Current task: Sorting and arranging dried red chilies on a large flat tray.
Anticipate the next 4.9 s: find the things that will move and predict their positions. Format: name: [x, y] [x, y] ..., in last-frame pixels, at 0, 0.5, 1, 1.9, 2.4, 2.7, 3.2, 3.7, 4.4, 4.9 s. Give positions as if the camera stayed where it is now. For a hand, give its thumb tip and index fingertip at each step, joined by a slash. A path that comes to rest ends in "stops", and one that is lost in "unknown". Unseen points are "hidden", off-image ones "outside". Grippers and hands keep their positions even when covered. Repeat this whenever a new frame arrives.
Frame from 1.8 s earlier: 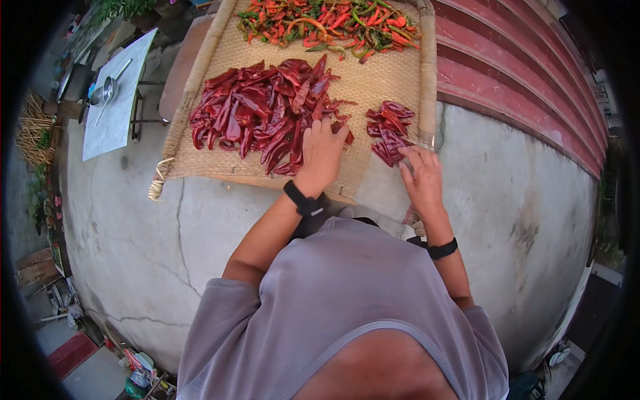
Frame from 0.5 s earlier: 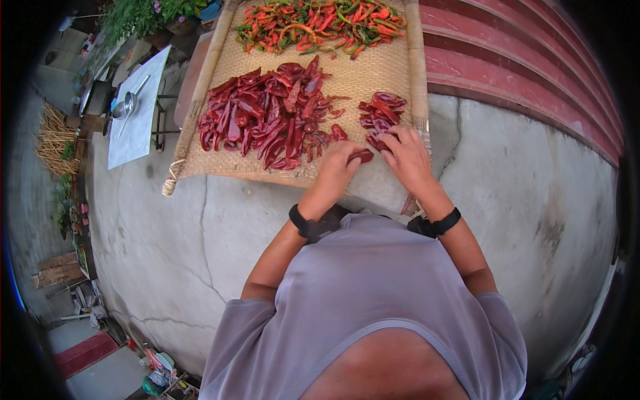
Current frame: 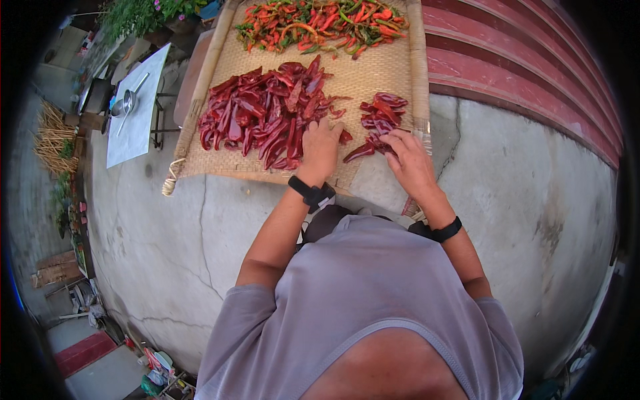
long curved dried red chili: [359, 152] [372, 147] hidden hidden hidden hidden hidden hidden hidden hidden
short dried red chili: [344, 136] [348, 130] [352, 123] stops
handful of dried red chilies: [285, 147] [285, 147] [271, 131] [270, 138] [305, 131] [324, 141] [324, 134] [363, 146] hidden hidden
left hand: [330, 141]/[337, 126] [367, 155]/[370, 130] [287, 145]/[281, 127] [261, 147]/[256, 135] [301, 140]/[297, 125] [318, 148]/[317, 135] [318, 138]/[319, 127] [353, 146]/[356, 130] [300, 109]/[297, 94] [339, 120]/[341, 106]
right hand: [390, 155]/[385, 138] [389, 151]/[382, 133] [355, 152]/[345, 135] [306, 149]/[297, 143] [368, 92]/[368, 81] [385, 97]/[385, 89] [371, 90]/[369, 78] [391, 97]/[384, 86] [382, 109]/[378, 92] [357, 114]/[346, 97]

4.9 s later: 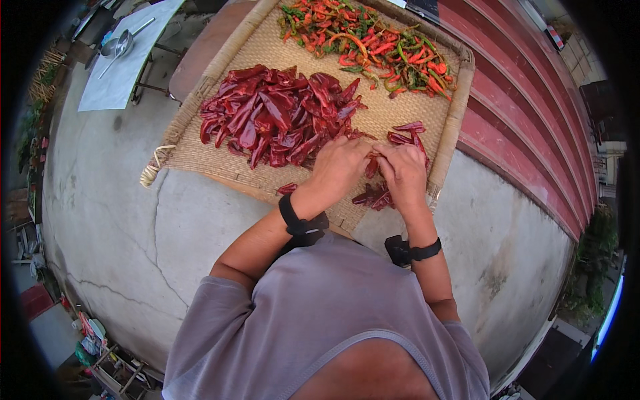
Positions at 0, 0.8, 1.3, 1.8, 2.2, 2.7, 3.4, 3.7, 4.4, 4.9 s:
slender pointed dried red chili: [350, 90] [350, 90] [350, 90] [350, 90] [346, 85] [365, 91] [394, 104] stops
left hand: [363, 161]/[369, 147] [360, 148]/[365, 133] [342, 132]/[340, 124] [358, 143]/[361, 129] [339, 112]/[337, 103] [361, 163]/[372, 154] [329, 141]/[342, 137] [331, 143]/[335, 139] [335, 168]/[349, 159] [341, 153]/[344, 148]
right hand: [383, 161]/[381, 143] [395, 152]/[396, 137] [409, 148]/[421, 129] [397, 156]/[394, 139] [407, 142]/[420, 129] [381, 161]/[377, 140] [403, 175]/[411, 156] [384, 186]/[390, 166] [407, 187]/[412, 172] [411, 204]/[416, 189]

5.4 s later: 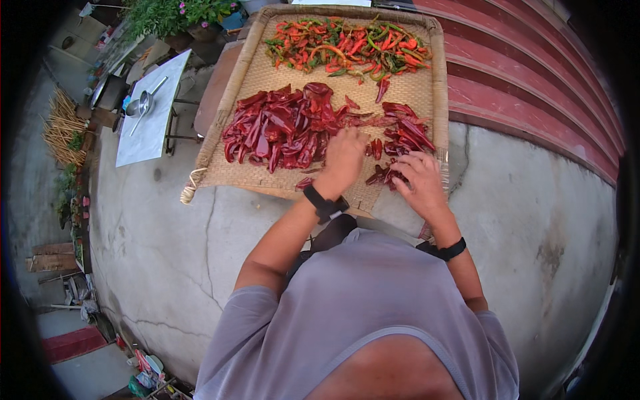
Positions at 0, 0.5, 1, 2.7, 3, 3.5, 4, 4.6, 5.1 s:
broad dark red dried chili: [318, 89] [318, 89] [318, 89] [318, 89] [318, 89] [318, 89] [328, 91] [344, 93] [340, 139]
left hand: [360, 149]/[366, 141] [353, 142]/[355, 135] [359, 125]/[349, 103] [341, 130]/[341, 122] [337, 129]/[340, 120] [336, 120]/[336, 110] [321, 108]/[329, 95] [352, 103]/[350, 98] [349, 143]/[352, 139]
right hand: [399, 179]/[396, 167] [404, 172]/[402, 155] [408, 158]/[415, 135] [435, 145]/[437, 125] [423, 147]/[424, 127] [382, 130]/[373, 116] [359, 138]/[358, 124] [411, 108]/[407, 97] [385, 136]/[383, 123]

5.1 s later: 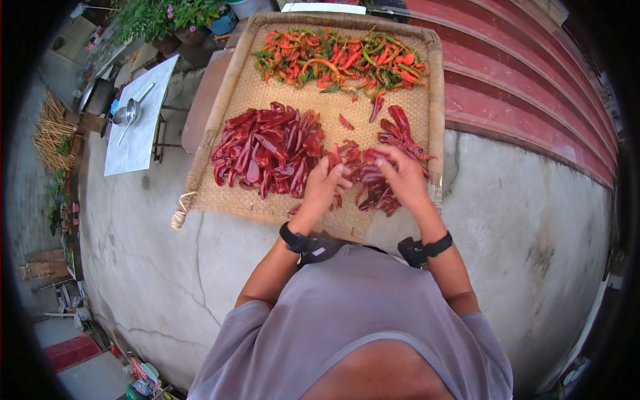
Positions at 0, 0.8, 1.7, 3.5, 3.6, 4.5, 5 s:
broad dark red dried chili: [333, 162] [386, 186] hidden hidden hidden hidden hidden
left hand: [343, 166]/[345, 161] [380, 194]/[381, 181] [304, 210]/[300, 204] [345, 214]/[349, 201] [346, 216]/[351, 202] [325, 191]/[324, 177] [350, 202]/[355, 190]
right hand: [379, 160]/[378, 146] [416, 137]/[420, 121] [378, 146]/[373, 136] [349, 167]/[350, 152] [339, 166]/[342, 150] [387, 157]/[384, 152] [349, 161]/[352, 154]

